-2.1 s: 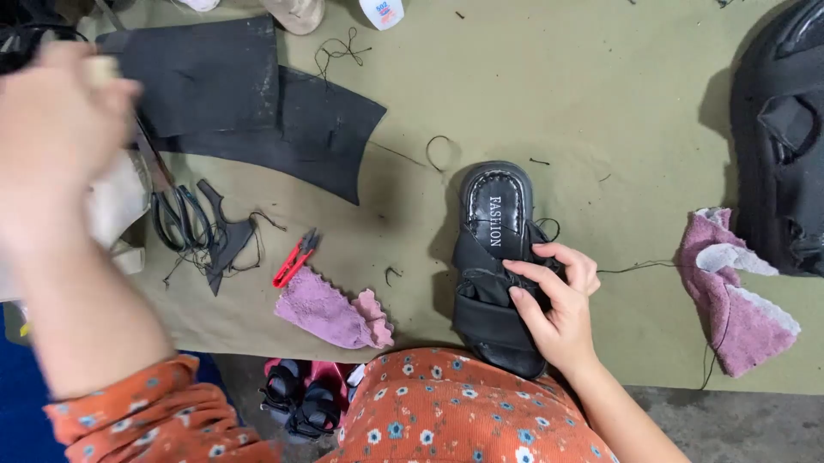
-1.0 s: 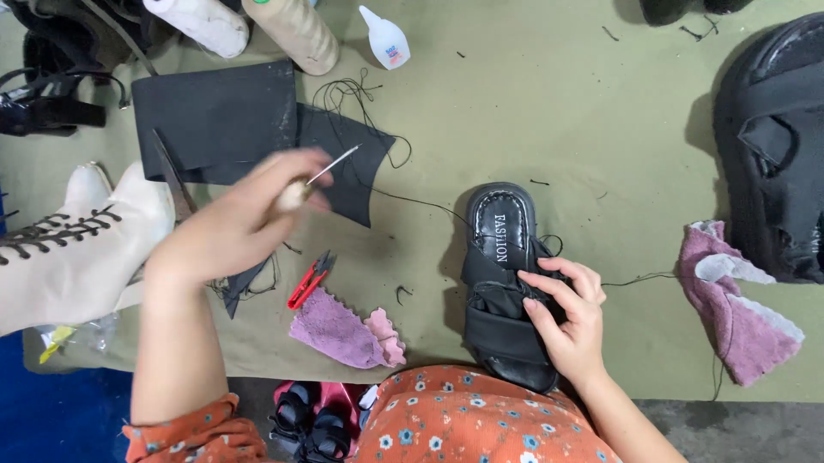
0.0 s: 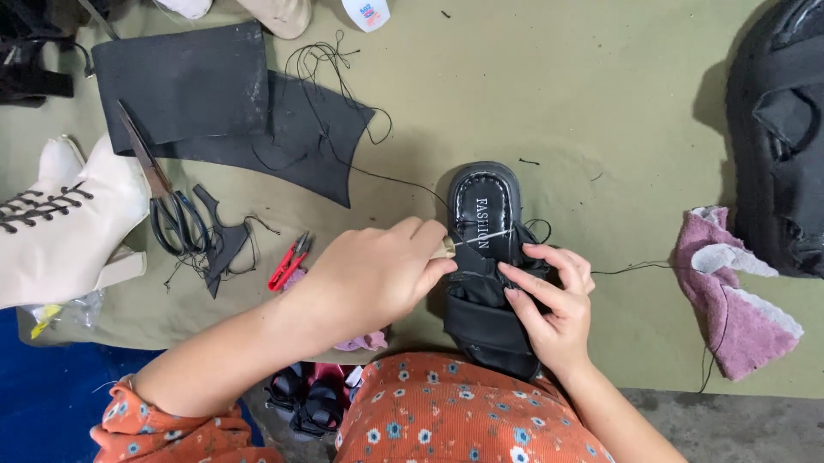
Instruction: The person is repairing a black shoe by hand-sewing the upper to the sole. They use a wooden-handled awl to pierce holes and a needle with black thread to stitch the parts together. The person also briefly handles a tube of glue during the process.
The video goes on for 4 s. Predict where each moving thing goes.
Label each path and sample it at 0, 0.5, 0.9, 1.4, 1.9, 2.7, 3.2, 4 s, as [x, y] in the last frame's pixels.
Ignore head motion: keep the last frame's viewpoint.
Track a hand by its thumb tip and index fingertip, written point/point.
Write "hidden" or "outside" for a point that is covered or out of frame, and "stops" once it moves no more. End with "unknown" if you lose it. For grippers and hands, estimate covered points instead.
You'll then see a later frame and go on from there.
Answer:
wooden-handled awl: [448, 247] [454, 259] [455, 259] [457, 263] [458, 261] [462, 261] stops
left hand: [441, 261]/[430, 245] [448, 270]/[434, 261] [449, 272]/[436, 262] [450, 275]/[436, 268] [452, 270]/[438, 261] [451, 268]/[437, 264] [450, 266]/[440, 270] [443, 267]/[439, 265]
right hand: [510, 288]/[502, 266] [510, 288]/[505, 265] [510, 287]/[505, 266] [509, 289]/[506, 264] [509, 289]/[506, 265] [510, 288]/[507, 264] [525, 289]/[557, 248] [518, 285]/[544, 245]

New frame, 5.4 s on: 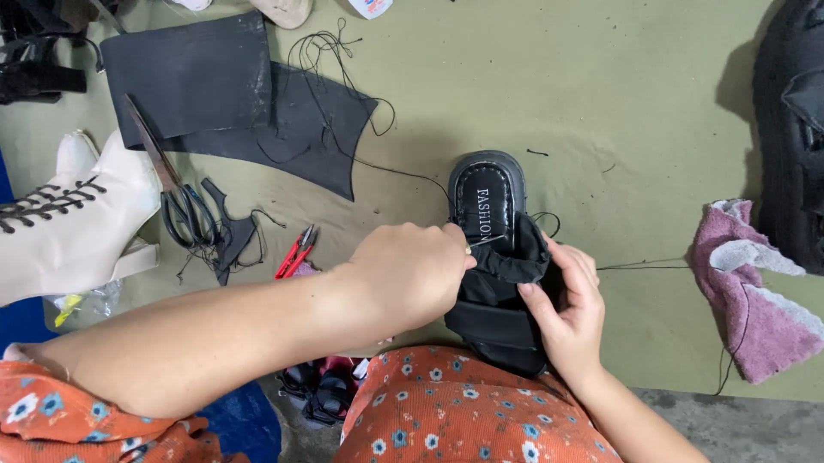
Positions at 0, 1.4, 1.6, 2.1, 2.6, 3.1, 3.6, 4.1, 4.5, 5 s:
black FASHION sandal: [497, 264] [489, 241] [508, 235] stops
wooden-handled awl: [466, 250] [469, 250] [486, 238] [490, 235] [498, 241] [494, 235] stops
left hand: [444, 247]/[439, 259] [474, 261]/[448, 260] [492, 248]/[465, 250] [490, 256]/[457, 233] [501, 249]/[474, 257] [499, 246]/[471, 249] [505, 252]/[480, 258] [497, 255]/[477, 262] [505, 247]/[480, 264] [504, 246]/[477, 248]
right hand: [521, 284]/[542, 244] [499, 303]/[501, 256] [506, 294]/[493, 280] [523, 296]/[536, 257] [526, 296]/[537, 261] [528, 293]/[536, 261] [525, 294]/[534, 264] [524, 295]/[531, 266] stops

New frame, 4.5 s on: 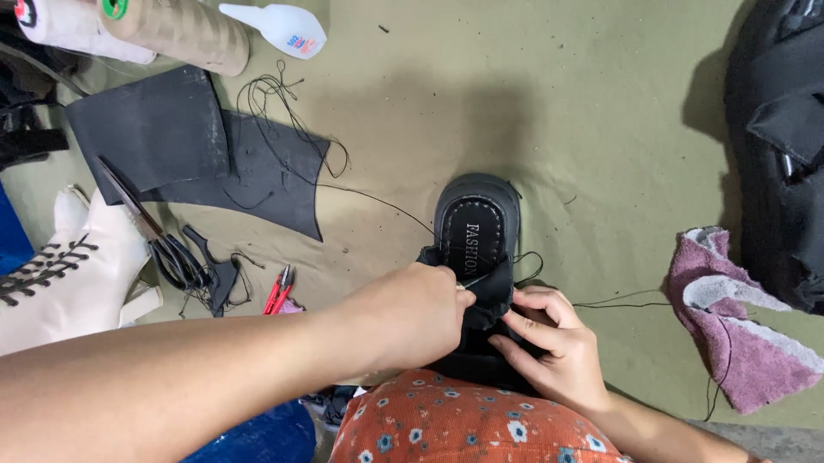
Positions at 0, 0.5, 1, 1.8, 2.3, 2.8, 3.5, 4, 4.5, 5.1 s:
black FASHION sandal: [478, 278] [477, 279] [480, 280] [482, 279] [482, 281] [486, 280] [468, 305] [424, 344] [405, 358] [406, 350]
wooden-handled awl: [460, 288] [459, 284] [468, 283] [472, 281] [475, 281] [466, 281] [452, 281] [382, 307] [368, 316] [370, 308]
black thread: [363, 193] [363, 193] [363, 193] [363, 193] [363, 193] [363, 193] [604, 291] [500, 274] [533, 251] [487, 285]
left hand: [463, 301]/[442, 316] [463, 298]/[437, 299] [468, 299]/[441, 291] [471, 299]/[444, 294] [476, 296]/[446, 292] [491, 290]/[461, 286] [446, 292]/[430, 284] [382, 319]/[382, 311] [375, 327]/[355, 320] [379, 319]/[356, 312]
right hand: [495, 337]/[497, 311] [495, 338]/[498, 313] [496, 338]/[499, 314] [497, 338]/[501, 318] [499, 338]/[500, 318] [499, 339]/[500, 318] [520, 334]/[512, 317] [481, 324]/[478, 299] [662, 281]/[631, 267] [454, 316]/[461, 311]

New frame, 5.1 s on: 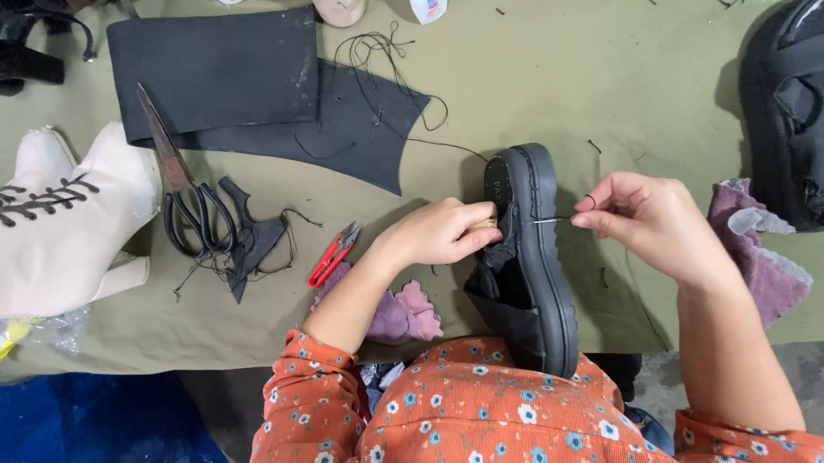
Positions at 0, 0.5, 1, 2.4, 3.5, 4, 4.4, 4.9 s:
black FASHION sandal: [525, 260] [525, 262] [530, 265] [536, 269] [573, 259] [579, 256] [575, 255] [574, 251]
wooden-handled awl: [487, 224] [489, 225] [486, 234] [495, 236] [544, 237] stops
black thread: [573, 217] [563, 230] [561, 237] [574, 233] [594, 224] [598, 223] [592, 226] [587, 227]
left hand: [496, 234]/[467, 231] [497, 235]/[469, 234] [495, 250]/[485, 234] [502, 242]/[497, 250] [550, 249]/[543, 199] [528, 234]/[560, 201] [553, 244]/[557, 207] [549, 238]/[563, 199]
right hand: [579, 219]/[586, 214] [563, 240]/[580, 200] [561, 251]/[554, 186] [591, 245]/[580, 240] [594, 235]/[583, 227] [600, 235]/[591, 226] [593, 243]/[584, 234] [588, 246]/[579, 236]

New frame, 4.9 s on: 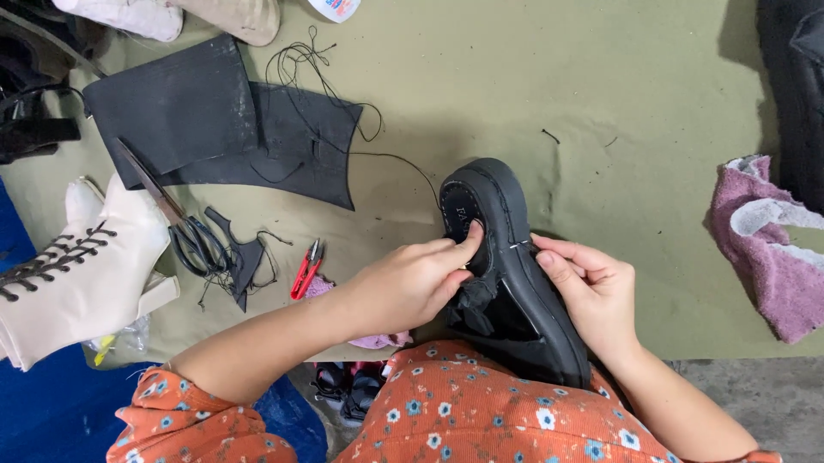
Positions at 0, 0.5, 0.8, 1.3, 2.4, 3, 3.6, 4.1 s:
black FASHION sandal: [511, 273] [510, 273] [509, 275] [499, 270] [504, 247] [500, 256] [513, 259] [513, 262]
wooden-handled awl: [462, 265] [454, 270] hidden hidden [444, 233] [448, 219] [467, 210] [481, 206]
black thread: [533, 240] [532, 242] [530, 244] [522, 240] [543, 218] [478, 186] [485, 171] [505, 179]
left hand: [461, 272]/[484, 222] [449, 276]/[481, 232] [438, 277]/[475, 239] [446, 274]/[468, 229] [438, 262]/[456, 194] [450, 239]/[461, 208] [498, 219]/[488, 216] [501, 223]/[492, 218]
right hand: [543, 257]/[536, 243] [539, 257]/[533, 241] [537, 263]/[533, 245] [530, 261]/[528, 240] [567, 226]/[587, 179] [529, 252]/[547, 192] [540, 252]/[543, 219] [543, 253]/[539, 227]

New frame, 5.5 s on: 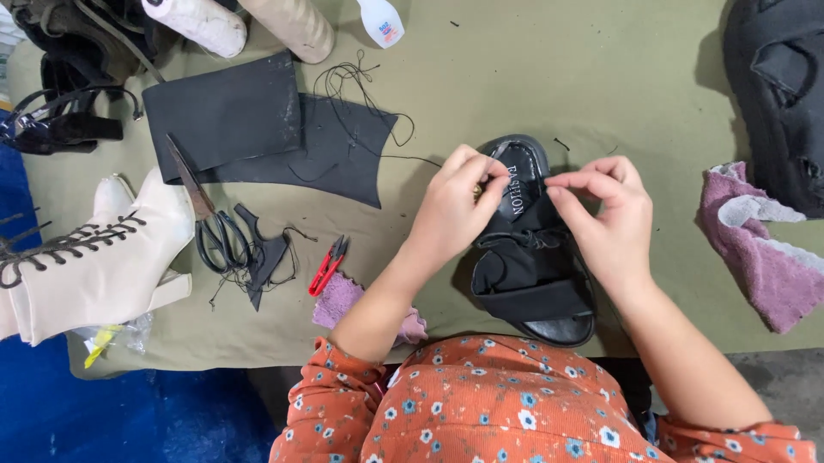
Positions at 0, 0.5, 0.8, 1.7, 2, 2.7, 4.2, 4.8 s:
wooden-handled awl: [480, 184] [508, 189] [503, 167] [496, 199] [510, 186] [501, 196] [493, 178] [492, 186]
black thread: [525, 180] [540, 178] [533, 164] [540, 193] [543, 178] [549, 193] [540, 184] [540, 188]
left hand: [504, 182]/[503, 177] [513, 184]/[510, 191] [517, 180]/[513, 177] [511, 188]/[509, 192] [522, 190]/[515, 192] [520, 179]/[521, 188] [531, 183]/[523, 197] [539, 186]/[533, 186]

